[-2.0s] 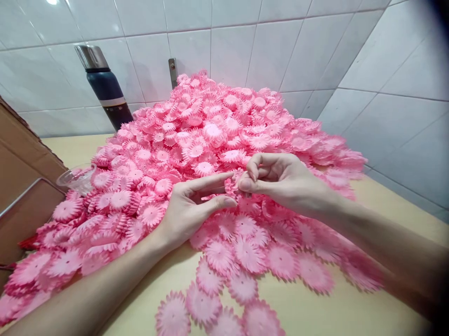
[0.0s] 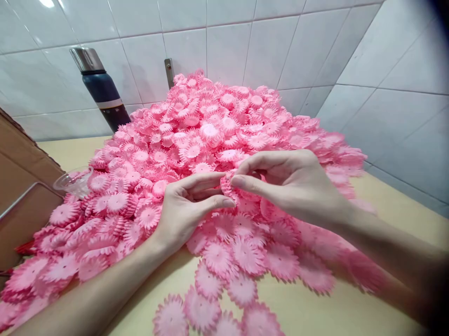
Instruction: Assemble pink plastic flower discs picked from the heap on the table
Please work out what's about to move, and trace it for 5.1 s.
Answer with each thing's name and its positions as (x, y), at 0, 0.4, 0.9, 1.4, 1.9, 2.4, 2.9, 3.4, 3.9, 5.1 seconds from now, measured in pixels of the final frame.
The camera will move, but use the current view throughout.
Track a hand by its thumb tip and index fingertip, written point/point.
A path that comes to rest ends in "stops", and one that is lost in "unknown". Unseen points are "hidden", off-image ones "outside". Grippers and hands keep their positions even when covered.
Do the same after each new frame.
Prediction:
pink plastic flower disc stack: (230, 185) (230, 186) (230, 179) (230, 189) (246, 181) (227, 184) (230, 186) (230, 188) (232, 184) (228, 184)
left hand: (233, 204)/(226, 176) (235, 205)/(231, 178) (227, 192)/(219, 171) (232, 203)/(230, 180) (204, 171)/(198, 161) (229, 201)/(225, 172) (231, 204)/(227, 175) (232, 205)/(229, 179) (228, 193)/(222, 180) (231, 203)/(225, 178)
right hand: (234, 183)/(235, 183) (234, 191)/(235, 185) (243, 182)/(234, 183) (234, 193)/(237, 196) (239, 176)/(254, 183) (238, 191)/(235, 177) (241, 188)/(240, 181) (240, 185)/(236, 186) (240, 190)/(245, 194) (234, 193)/(236, 184)

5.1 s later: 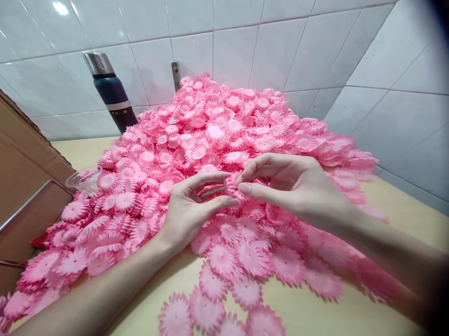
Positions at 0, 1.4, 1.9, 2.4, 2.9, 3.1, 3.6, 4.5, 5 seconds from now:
left hand: (237, 204)/(231, 180) (239, 209)/(242, 184) (238, 207)/(236, 178) (238, 204)/(231, 176) (239, 206)/(235, 178) (240, 207)/(236, 180) (236, 197)/(229, 173) (243, 215)/(247, 181) (235, 196)/(239, 182)
right hand: (240, 195)/(242, 186) (239, 198)/(240, 199) (242, 194)/(245, 195) (246, 192)/(251, 189) (244, 197)/(248, 183) (241, 195)/(247, 185) (250, 184)/(241, 184) (238, 196)/(241, 186) (238, 193)/(243, 200)

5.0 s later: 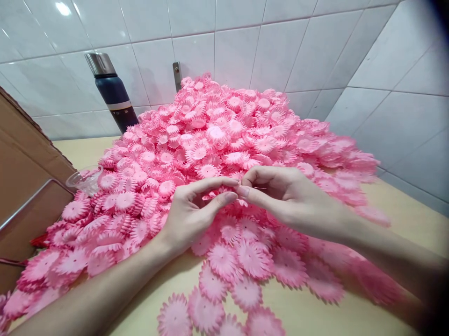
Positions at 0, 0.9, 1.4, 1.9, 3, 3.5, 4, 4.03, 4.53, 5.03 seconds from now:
pink plastic flower disc stack: (235, 193) (234, 185) (235, 187) (238, 184) (232, 185) (231, 178) (239, 181) (239, 180) (234, 177) (230, 177)
left hand: (236, 197)/(239, 183) (235, 203)/(234, 176) (238, 204)/(236, 178) (233, 194)/(231, 176) (223, 184)/(216, 189) (224, 183)/(217, 184) (231, 187)/(225, 190) (229, 186)/(223, 189) (221, 178)/(213, 180) (234, 197)/(228, 184)
right hand: (239, 194)/(243, 201) (240, 195)/(242, 187) (240, 198)/(250, 191) (243, 192)/(258, 185) (242, 194)/(255, 190) (246, 185)/(240, 190) (241, 188)/(248, 193) (241, 189)/(249, 194) (243, 179)/(251, 168) (233, 186)/(231, 188)

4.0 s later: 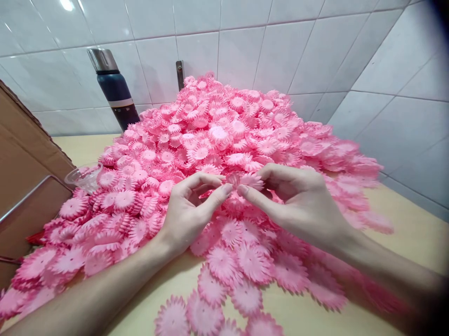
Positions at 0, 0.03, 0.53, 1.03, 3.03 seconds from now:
pink plastic flower disc stack: (241, 182) (241, 182) (236, 179) (233, 178) (211, 169)
left hand: (233, 189)/(227, 191) (231, 187)/(225, 190) (224, 179)/(215, 180) (236, 199)/(230, 186) (195, 173)/(188, 176)
right hand: (243, 190)/(251, 195) (243, 191)/(251, 196) (246, 180)/(254, 169) (236, 188)/(234, 189) (229, 158)/(229, 166)

